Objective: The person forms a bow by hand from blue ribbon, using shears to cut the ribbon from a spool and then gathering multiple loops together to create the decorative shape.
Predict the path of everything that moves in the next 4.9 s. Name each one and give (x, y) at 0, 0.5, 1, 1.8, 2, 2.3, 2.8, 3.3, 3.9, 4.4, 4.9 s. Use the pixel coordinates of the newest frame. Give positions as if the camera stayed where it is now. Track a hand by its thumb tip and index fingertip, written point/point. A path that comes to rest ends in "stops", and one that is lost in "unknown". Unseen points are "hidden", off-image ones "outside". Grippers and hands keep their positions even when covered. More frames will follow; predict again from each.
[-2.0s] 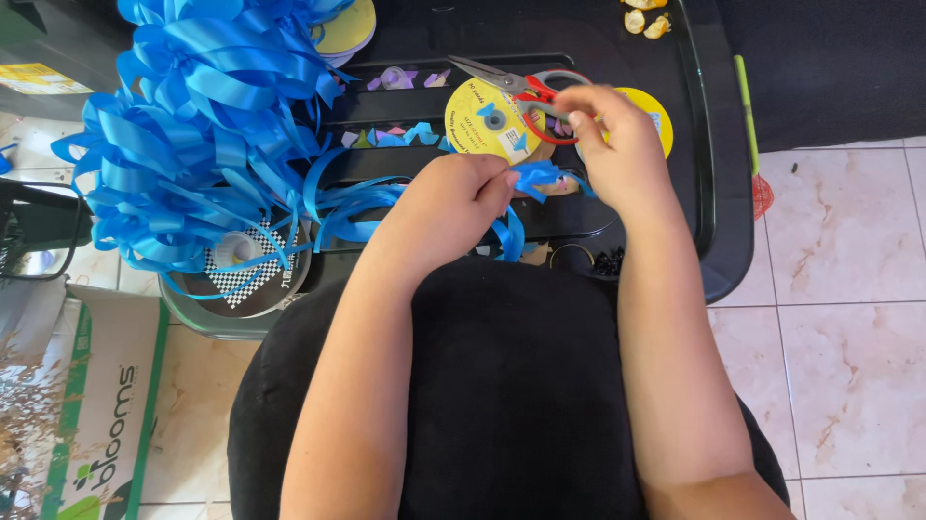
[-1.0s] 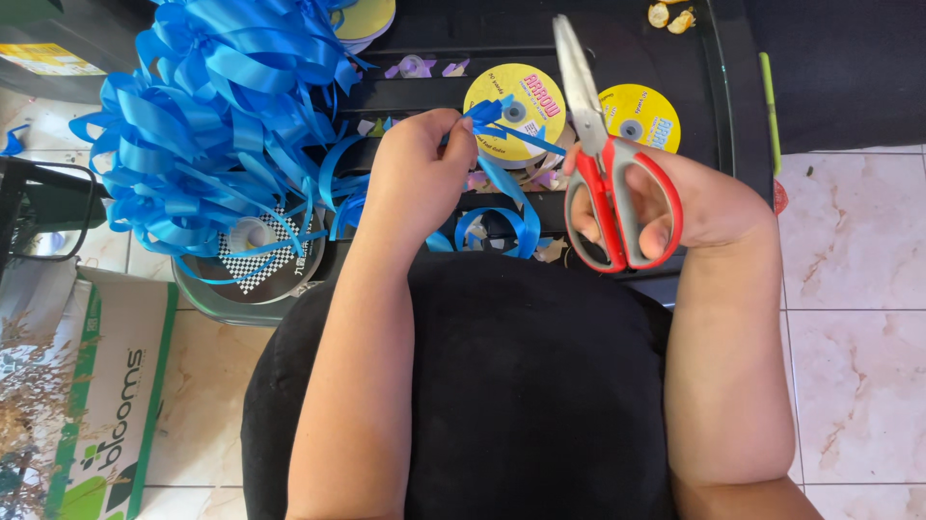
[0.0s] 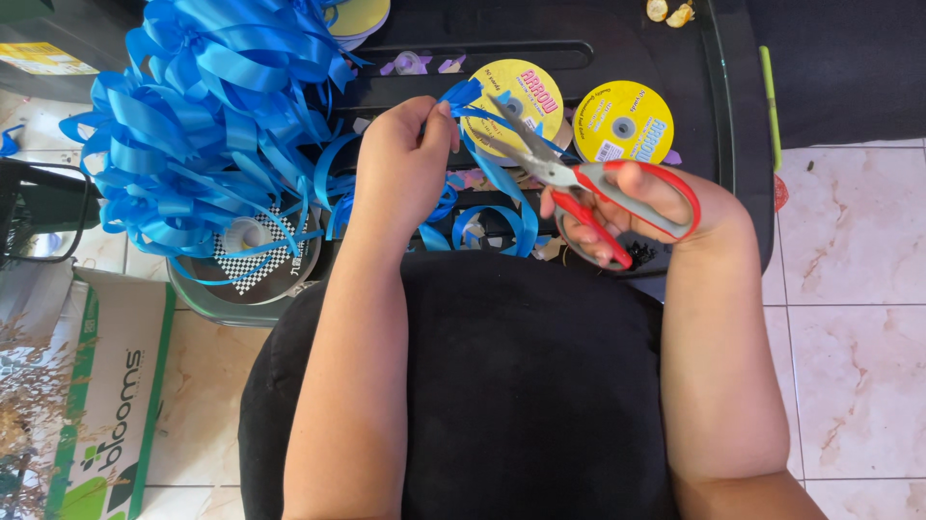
red and grey scissors: (564, 176) (565, 146) (568, 147) (527, 134) (528, 143) stops
bundle of thin blue ribbon strands: (456, 104) (484, 118) (485, 116) (455, 97) (458, 92) (464, 86) (460, 85) (383, 134) (362, 141) (377, 146) (436, 144)
thin yellow ribbon spool with blue lettering: (624, 127) (624, 127) (624, 127) (624, 127) (624, 127) (624, 127) (622, 126) (600, 64) (584, 59) (584, 59) (608, 185)
left hand: (442, 109)/(452, 153) (464, 127)/(484, 166) (457, 124)/(480, 165) (434, 108)/(443, 152) (438, 106)/(446, 151) (447, 103)/(460, 146) (442, 101)/(458, 144) (299, 40)/(344, 95) (275, 45)/(326, 91) (303, 44)/(350, 87) (417, 61)/(468, 99)
right hand: (626, 171)/(547, 219) (603, 132)/(529, 167) (576, 135)/(556, 175) (520, 163)/(551, 115) (574, 142)/(562, 145) (639, 154)/(641, 130) (607, 175)/(616, 111) (641, 122)/(645, 91) (613, 160)/(611, 131) (661, 57)/(670, 55) (677, 74)/(704, 51)

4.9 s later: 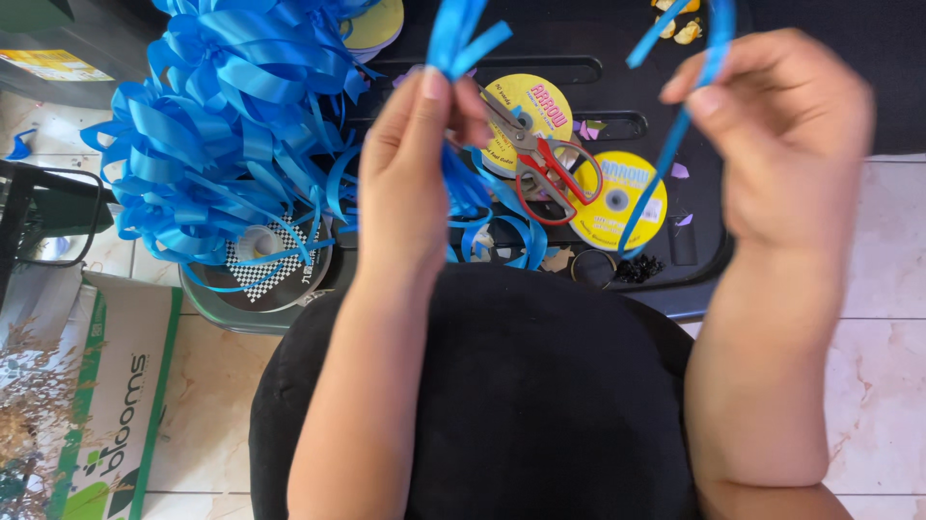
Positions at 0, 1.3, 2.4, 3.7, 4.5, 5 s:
bundle of thin blue ribbon strands: (451, 159) (547, 94) (528, 89) (422, 159) (393, 201) (376, 183)
thin yellow ribbon spool with blue lettering: (616, 199) (575, 227) stops
left hand: (435, 79)/(483, 116) (529, 111)/(539, 164) (511, 107)/(542, 150) (228, 93)/(265, 130) (523, 184)/(521, 189) (485, 170)/(485, 190)
right hand: (687, 93)/(713, 71) (615, 104)/(598, 96) (508, 184)/(491, 128) (608, 155)/(603, 178) (534, 194)/(526, 215) (525, 182)/(547, 119)

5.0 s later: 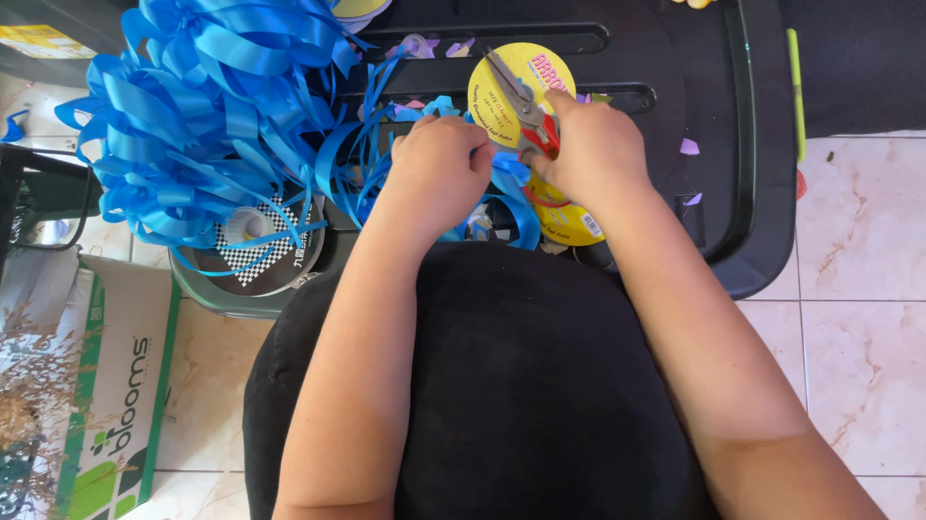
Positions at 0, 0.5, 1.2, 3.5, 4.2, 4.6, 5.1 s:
red and grey scissors: (537, 123) (659, 41) (530, 148) (574, 99) stops
bundle of thin blue ribbon strands: (369, 159) (361, 154) (448, 109) (815, 150) (603, 151) stops
black plush cushion: (518, 393) (518, 393) (518, 393) (518, 393) (542, 401) (496, 385) (487, 371)
left hand: (483, 144)/(483, 167) (458, 128)/(462, 157) (426, 105)/(431, 136) (609, 247)/(628, 230) (567, 303)/(517, 299) (528, 301)/(490, 312) (466, 271)/(447, 268)
right hand: (526, 158)/(549, 91) (663, 60)/(659, 11) (551, 148)/(517, 179) (864, 112)/(843, 124) (601, 297)/(572, 259) (524, 299)/(516, 302) (507, 317)/(495, 298)

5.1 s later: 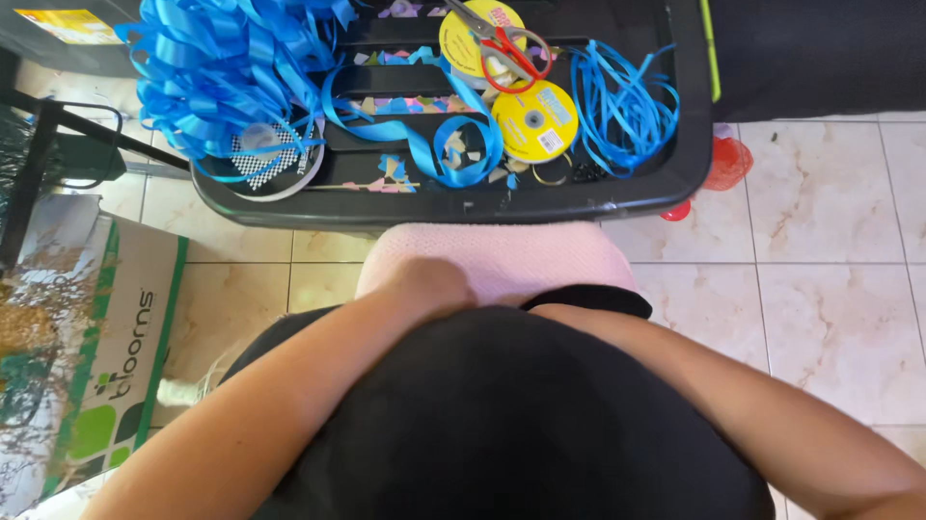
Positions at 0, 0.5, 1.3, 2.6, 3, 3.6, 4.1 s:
red and grey scissors: (501, 43) (501, 43) (501, 43) (585, 106) (589, 126) stops
wide yellow ribbon spool with pink lettering: (482, 38) (482, 38) (482, 38) (482, 38) (515, 163) (557, 204) (461, 271)
wide blue ribbon: (422, 152) (450, 230) (335, 219) hidden (295, 203) (409, 178) (409, 178)
black plush cushion: (499, 426) (503, 490) stops
left hand: (471, 303)/(450, 298) (497, 273)/(487, 225) (313, 225)/(251, 295) unknown
right hand: (516, 358)/(502, 335) (572, 290)/(572, 233) (524, 242)/(517, 198) (577, 99)/(597, 81) (493, 225)/(491, 95) (638, 205)/(561, 119) (481, 305)/(451, 217)

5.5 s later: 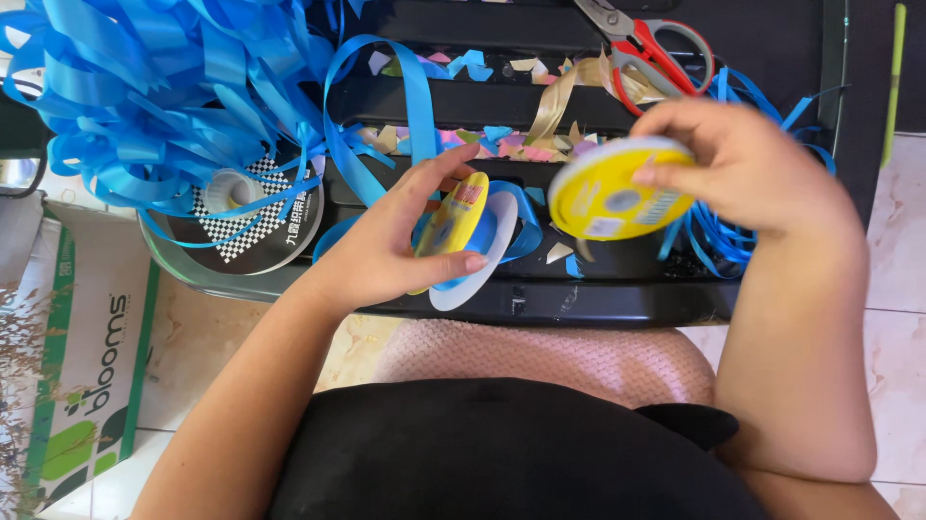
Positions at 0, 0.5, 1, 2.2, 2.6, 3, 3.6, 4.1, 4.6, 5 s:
thin yellow ribbon spool with blue lettering: (622, 191) (688, 3) outside outside stops
wide yellow ribbon spool with pink lettering: (463, 238) (468, 236) (470, 222) (491, 215) (493, 200) (499, 207) (487, 196) (502, 215) (461, 170) (470, 201)
wide blue ribbon: (412, 108) (412, 108) (412, 108) (641, 94) (514, 281) (654, 179) (553, 158) (603, 166) (565, 255) (606, 158)
left hand: (481, 262)/(474, 149) (487, 277)/(488, 150) (485, 265)/(468, 123) (483, 293)/(460, 110) (494, 300)/(417, 83) (506, 258)/(463, 107) (523, 317)/(421, 102) (507, 286)/(480, 111) (472, 217)/(413, 86) (483, 280)/(415, 77)
right hand: (639, 179)/(628, 145) outside outside (642, 105)/(602, 111) (517, 211)/(483, 175) (683, 141)/(580, 146) (521, 229)/(483, 180) (609, 142)/(549, 109) (584, 319)/(468, 250) (557, 173)/(566, 159)

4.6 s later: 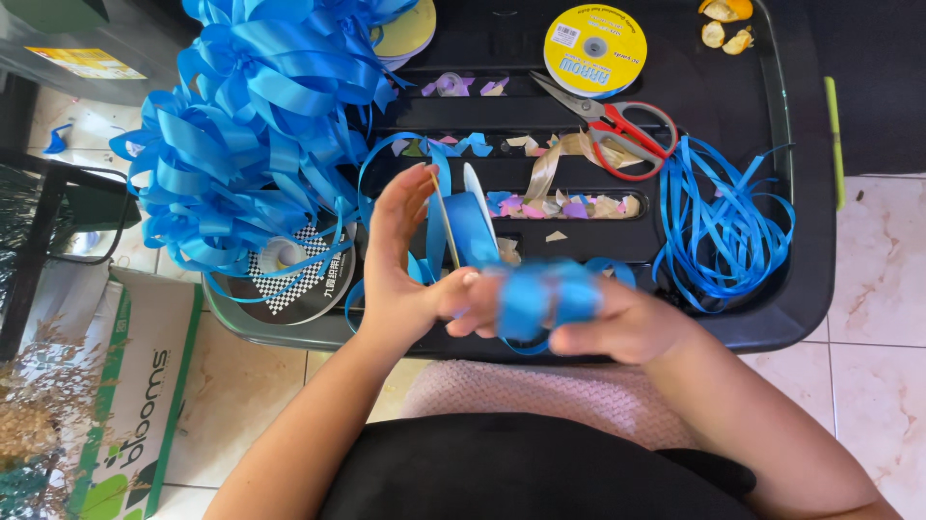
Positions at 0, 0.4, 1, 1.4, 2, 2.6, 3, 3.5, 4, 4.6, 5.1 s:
wide yellow ribbon spool with pink lettering: (466, 231) (474, 256) (468, 240) (489, 273) (470, 244) (490, 254) (482, 252) (484, 253) (496, 274) (482, 260) (476, 245)
wide blue ribbon: (550, 296) (587, 216) (537, 271) (566, 234) (597, 232) (556, 232) (545, 323) (618, 238) (562, 338) (610, 224) (539, 291)
left hand: (473, 269)/(426, 173) (483, 317)/(427, 168) (481, 271)/(418, 162) (475, 322)/(460, 181) (483, 251)/(448, 180) (495, 322)/(436, 169) (500, 270)/(455, 184) (503, 288)/(451, 174) (506, 381)/(436, 193) (484, 304)/(436, 170) (498, 303)/(433, 166)
right hand: (560, 344)/(471, 294) (545, 230)/(552, 218) (615, 293)/(480, 307) (544, 248)/(580, 238) (680, 219)/(569, 170) (503, 361)/(481, 323) (675, 184)/(595, 164) (621, 205)/(596, 181) (538, 249)/(501, 219) (606, 209)/(593, 237) (574, 307)/(505, 345)

